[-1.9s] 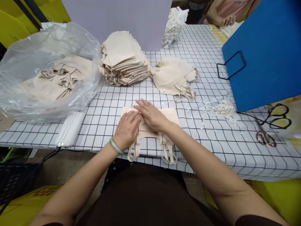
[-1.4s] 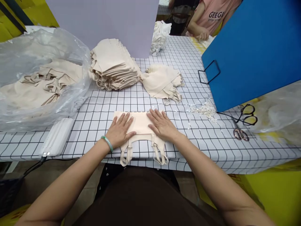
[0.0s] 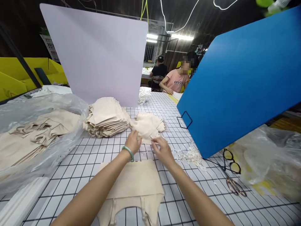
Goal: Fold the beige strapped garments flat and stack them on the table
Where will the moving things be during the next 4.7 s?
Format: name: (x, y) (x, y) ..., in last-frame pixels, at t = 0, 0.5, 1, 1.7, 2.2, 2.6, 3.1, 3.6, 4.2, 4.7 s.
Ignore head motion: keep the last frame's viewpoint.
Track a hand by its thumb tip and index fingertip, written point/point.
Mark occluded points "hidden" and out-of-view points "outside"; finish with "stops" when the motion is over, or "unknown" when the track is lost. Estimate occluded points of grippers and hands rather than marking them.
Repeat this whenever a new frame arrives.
beige strapped garment: (147, 127) (147, 128) (147, 127) (140, 114) (138, 139) (131, 191) (130, 187) (129, 182) (130, 182) (133, 181)
left hand: (141, 138)/(140, 133) (140, 133)/(140, 126) (142, 131)/(140, 120) (119, 116)/(120, 116) (89, 139)/(94, 135) (104, 186)/(101, 187) (107, 177)/(103, 175) (103, 170)/(104, 167) (153, 186)/(154, 169) (132, 164)/(137, 155)
right hand: (154, 142)/(152, 142) (151, 117)/(153, 118) (153, 117)/(152, 118) (161, 99)/(161, 106) (184, 126)/(177, 131) (156, 175)/(155, 172) (153, 173)/(154, 165) (154, 171)/(154, 161) outside outside/(163, 202)

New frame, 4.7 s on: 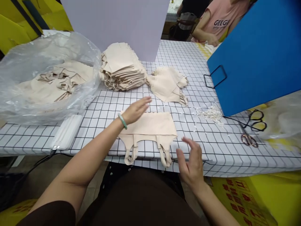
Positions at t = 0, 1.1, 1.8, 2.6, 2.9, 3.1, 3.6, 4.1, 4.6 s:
beige strapped garment: (166, 83) (164, 78) (167, 81) (174, 54) (176, 38) (172, 80) (146, 131) (145, 127) (146, 127)
left hand: (150, 110)/(154, 104) (157, 89)/(154, 83) (163, 84)/(162, 76) (143, 65)/(144, 67) (132, 46)/(132, 50) (113, 68)/(117, 72) (125, 121)/(121, 122) (123, 114)/(120, 116) (138, 124)/(138, 113)
right hand: (174, 149)/(177, 135) (172, 78)/(170, 77) (171, 74)/(171, 74) (201, 34)/(205, 34) (220, 27)/(223, 27) (244, 55)/(245, 52) (169, 121)/(170, 120) (168, 118)/(168, 115) (155, 120)/(156, 109)

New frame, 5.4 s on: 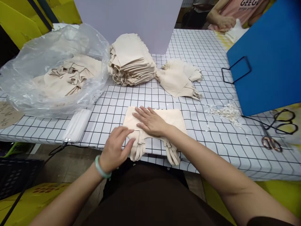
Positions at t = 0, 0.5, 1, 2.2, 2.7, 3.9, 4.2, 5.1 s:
left hand: (135, 138)/(138, 132) (153, 124)/(151, 111) (169, 102)/(172, 97) (163, 130)/(163, 132) (162, 128)/(163, 133) (165, 129)/(173, 126) (165, 130)/(173, 126) (140, 117)/(141, 107)
right hand: (137, 124)/(133, 112) (161, 117)/(159, 108) (179, 109)/(174, 103) (166, 132)/(165, 138) (168, 132)/(166, 137) (167, 140)/(171, 147) (168, 143)/(172, 152) (142, 116)/(145, 101)

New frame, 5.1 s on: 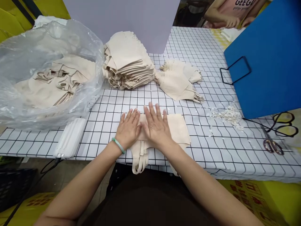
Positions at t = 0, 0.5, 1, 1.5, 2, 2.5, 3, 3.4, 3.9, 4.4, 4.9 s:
beige strapped garment: (178, 80) (178, 80) (178, 80) (178, 80) (178, 80) (176, 76) (187, 65) (208, 55) (235, 125) (156, 137) (157, 134)
left hand: (140, 125)/(141, 114) (143, 145)/(141, 149) (141, 142)/(141, 144) (135, 137)/(137, 138) (138, 131)/(137, 117) (173, 90)/(173, 85) (182, 69)/(184, 57) (171, 62)/(171, 64) (147, 107)/(146, 95) (135, 126)/(130, 125) (132, 120)/(129, 121)
right hand: (143, 124)/(145, 108) (138, 131)/(134, 119) unknown

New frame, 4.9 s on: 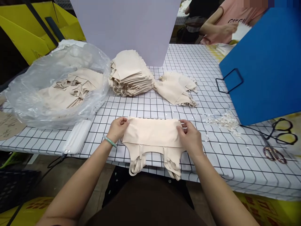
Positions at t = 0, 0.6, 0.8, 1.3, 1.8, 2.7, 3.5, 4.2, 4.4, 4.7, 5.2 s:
left hand: (131, 122)/(129, 123) (142, 129)/(144, 119) (165, 133)/(167, 122) (175, 137)/(176, 126) (174, 134)/(174, 123) (142, 141)/(137, 142) (140, 144)/(141, 147) (144, 141)/(141, 149) (145, 141)/(142, 149) (145, 145)/(143, 158) (133, 154)/(133, 151)
right hand: (177, 126)/(178, 122) (174, 131)/(174, 122) (183, 154)/(182, 155) (184, 181)/(185, 186) (183, 189)/(183, 182) (150, 138)/(148, 129) (147, 139)/(145, 141) (148, 139)/(144, 141) (147, 139)/(144, 142) (150, 144)/(144, 142) (141, 154)/(138, 135)

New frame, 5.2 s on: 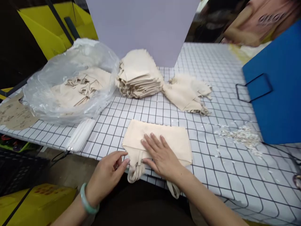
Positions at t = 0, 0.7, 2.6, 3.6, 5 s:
beige strapped garment: (186, 94) (187, 84) (199, 194) (155, 144) (156, 146)
left hand: (133, 160)/(133, 156) (182, 109)/(182, 100) (120, 142)/(120, 134) (131, 127)/(129, 126) (135, 188)/(134, 187)
right hand: (142, 160)/(140, 140) (189, 91)/(185, 90) unknown

